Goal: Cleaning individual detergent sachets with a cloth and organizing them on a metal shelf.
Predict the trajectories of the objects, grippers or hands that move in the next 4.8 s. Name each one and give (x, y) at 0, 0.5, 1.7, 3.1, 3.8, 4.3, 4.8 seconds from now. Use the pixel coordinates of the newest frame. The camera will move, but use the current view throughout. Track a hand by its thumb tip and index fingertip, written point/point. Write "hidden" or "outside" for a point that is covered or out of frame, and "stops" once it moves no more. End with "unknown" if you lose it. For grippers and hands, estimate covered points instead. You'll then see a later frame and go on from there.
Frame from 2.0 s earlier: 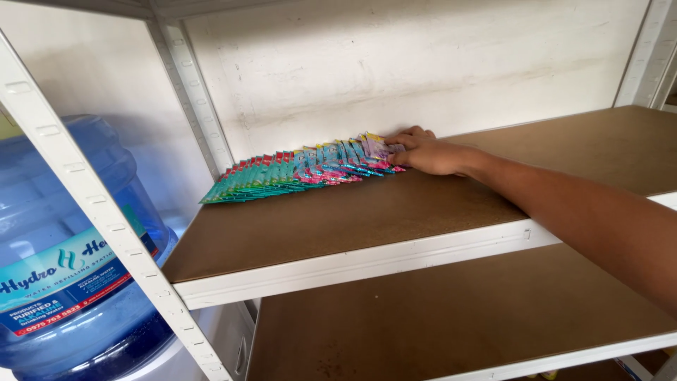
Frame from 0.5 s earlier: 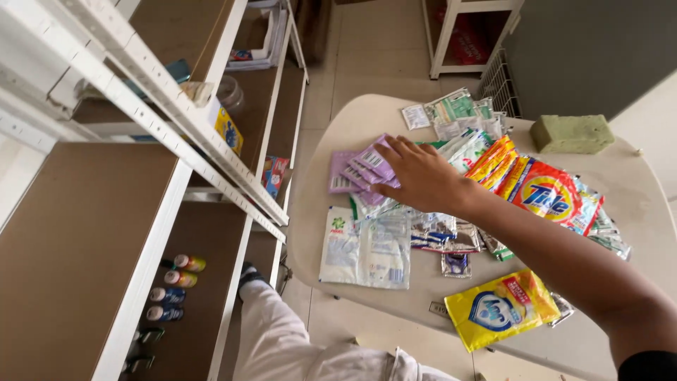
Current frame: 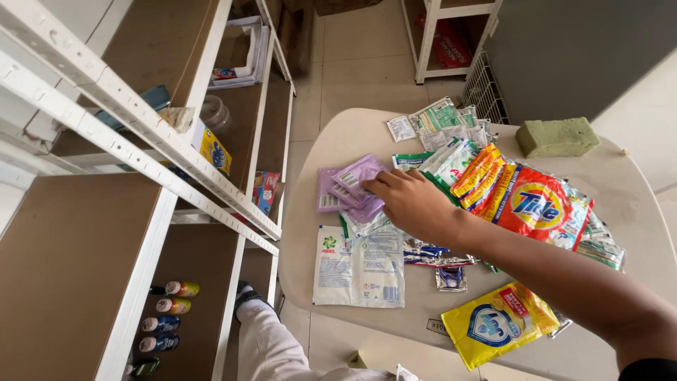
purple Downy sachet: (360, 178) (241, 358) outside outside outside outside outside
right hand: (386, 202)/(368, 187) (247, 354)/(239, 349) outside outside outside outside outside

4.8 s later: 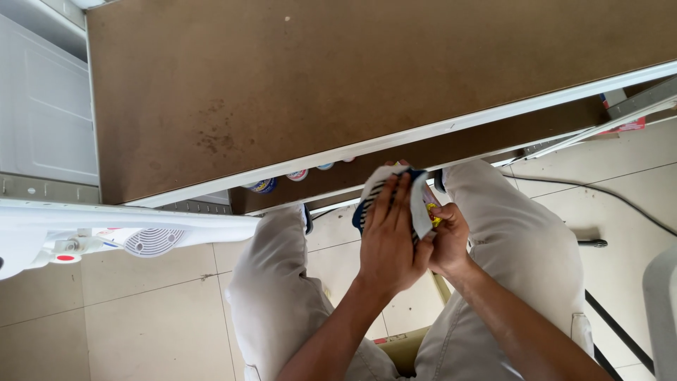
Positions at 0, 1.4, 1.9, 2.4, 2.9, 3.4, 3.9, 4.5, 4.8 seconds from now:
purple Downy sachet: (429, 206) (433, 214) (392, 174) (390, 176) (426, 214) (434, 215) (416, 232) (406, 220) (425, 204)
grey and navy striped cloth: (391, 198) (392, 204) (404, 209) (402, 210) (388, 196) (395, 197) (383, 204) (361, 198) (394, 206)
left hand: (428, 233)/(412, 183) (416, 244)/(420, 200) (428, 251)/(435, 206) (421, 249)/(433, 210) (413, 232)/(412, 188) (426, 234)/(421, 185) (388, 186)/(383, 177) (352, 166)/(353, 174) (419, 228)/(402, 189)
right hand: (430, 210)/(418, 208) (486, 173)/(403, 178) (474, 169)/(407, 179) (473, 166)/(404, 182) (467, 182)/(393, 184) (453, 189)/(402, 187) (421, 225)/(402, 221) (431, 220)/(409, 206) (434, 216)/(425, 205)

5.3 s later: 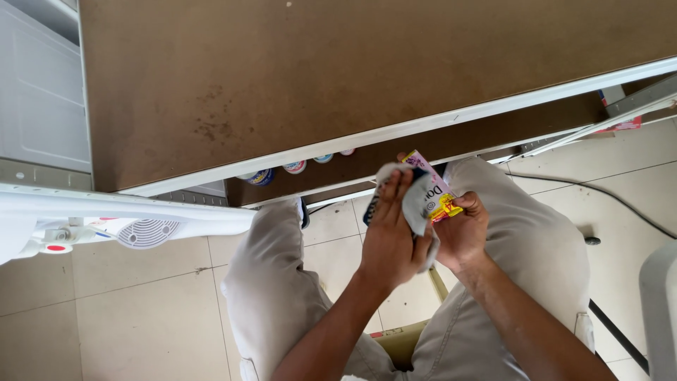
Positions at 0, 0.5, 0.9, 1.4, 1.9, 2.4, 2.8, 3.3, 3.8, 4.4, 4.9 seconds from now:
purple Downy sachet: (432, 190) (436, 202) (434, 180) (397, 167) (432, 181) (450, 203) (428, 178) (435, 182) (430, 176) (428, 214) (414, 187)
grey and navy striped cloth: (403, 203) (399, 195) (406, 203) (409, 203) (400, 202) (404, 198) (405, 207) (397, 206) (407, 213) (398, 180) (404, 191)
left hand: (429, 225)/(420, 183) (430, 226)/(429, 182) (430, 240)/(439, 195) (440, 244)/(450, 201) (431, 240)/(439, 202) (436, 235)/(442, 197) (436, 244)/(442, 210) (426, 241)/(434, 213) (434, 249)/(441, 219) (417, 189)/(400, 147) (443, 196)/(429, 151)
right hand: (450, 202)/(434, 191) (440, 184)/(412, 196) (477, 158)/(422, 179) (476, 156)/(423, 177) (492, 176)/(418, 150) (491, 158)/(415, 170) (490, 174)/(416, 156) (508, 160)/(421, 157) (499, 167)/(428, 168) (437, 209)/(411, 210) (477, 190)/(410, 183)

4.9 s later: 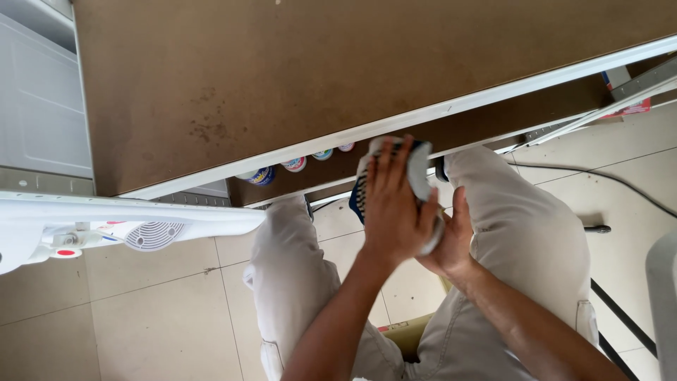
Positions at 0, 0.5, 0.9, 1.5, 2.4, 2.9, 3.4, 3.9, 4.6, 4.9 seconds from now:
purple Downy sachet: (403, 184) (389, 159) (437, 176) (418, 194) (439, 206) (442, 194) (436, 194) (443, 225) (436, 221) (438, 196)
grey and navy striped cloth: (394, 188) (408, 193) (409, 194) (381, 210) (405, 190) (410, 200) (400, 192) (402, 202) stops
left hand: (432, 192)/(416, 148) (464, 223)/(455, 177) (429, 210)/(421, 168) (401, 182)/(391, 182) (440, 217)/(426, 169) (434, 223)/(421, 179) (432, 218)/(416, 171) (439, 237)/(443, 189) (428, 235)/(439, 188) (423, 240)/(444, 211)
right hand: (466, 185)/(399, 180) (476, 189)/(433, 161) (461, 172)/(428, 170) (434, 189)/(416, 168) (448, 181)/(421, 187) (459, 167)/(424, 172) (461, 168)/(421, 168) (469, 167)/(405, 161) (470, 173)/(402, 164) (481, 170)/(415, 145)

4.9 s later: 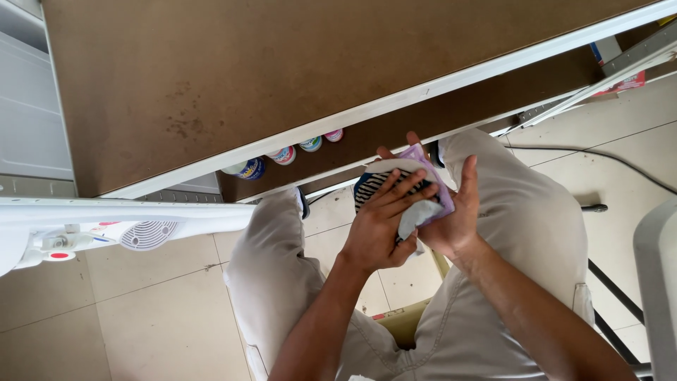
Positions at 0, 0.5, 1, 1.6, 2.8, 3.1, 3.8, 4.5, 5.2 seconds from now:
purple Downy sachet: (432, 185) (407, 158) (405, 157) (434, 176) (431, 214) (431, 221) (413, 194) (393, 189) (363, 163)
grey and navy striped cloth: (395, 195) (403, 200) (403, 199) (395, 200) (406, 188) (389, 181) (373, 201) (362, 202) (365, 211)
left hand: (418, 231)/(438, 200) (426, 238)/(446, 210) (426, 236)/(446, 209) (417, 234)/(434, 213) (446, 189)/(424, 139) (418, 169)/(404, 137) (391, 179)/(381, 165) (361, 156)/(354, 193) (349, 153)/(361, 184)
right hand: (474, 157)/(407, 134) (476, 158)/(403, 141) (467, 159)/(399, 145) (487, 152)/(417, 132) (465, 168)/(414, 161) (429, 197)/(404, 198) (428, 191)/(404, 176) (382, 220)/(384, 175) (377, 205)/(366, 185)

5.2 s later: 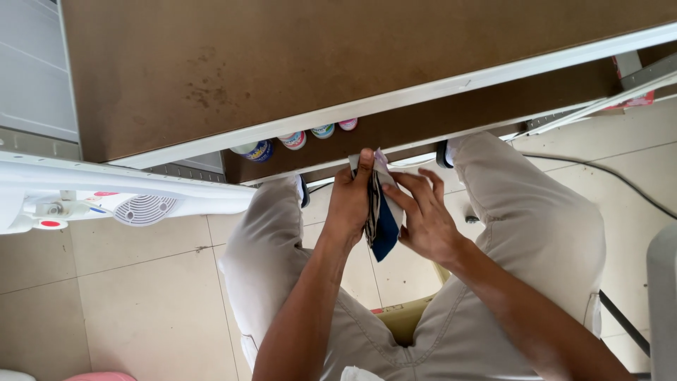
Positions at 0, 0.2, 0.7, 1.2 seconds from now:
purple Downy sachet: (382, 161) (382, 165) (409, 179) (411, 205)
grey and navy striped cloth: (380, 210) (376, 208) (342, 176) (385, 195)
left hand: (370, 150)/(378, 182) (370, 146)/(377, 182) (326, 139)/(312, 132) (396, 165)/(380, 179)
right hand: (391, 205)/(384, 183) (398, 222)/(387, 175) (421, 195)/(406, 179) (407, 199)/(402, 206)

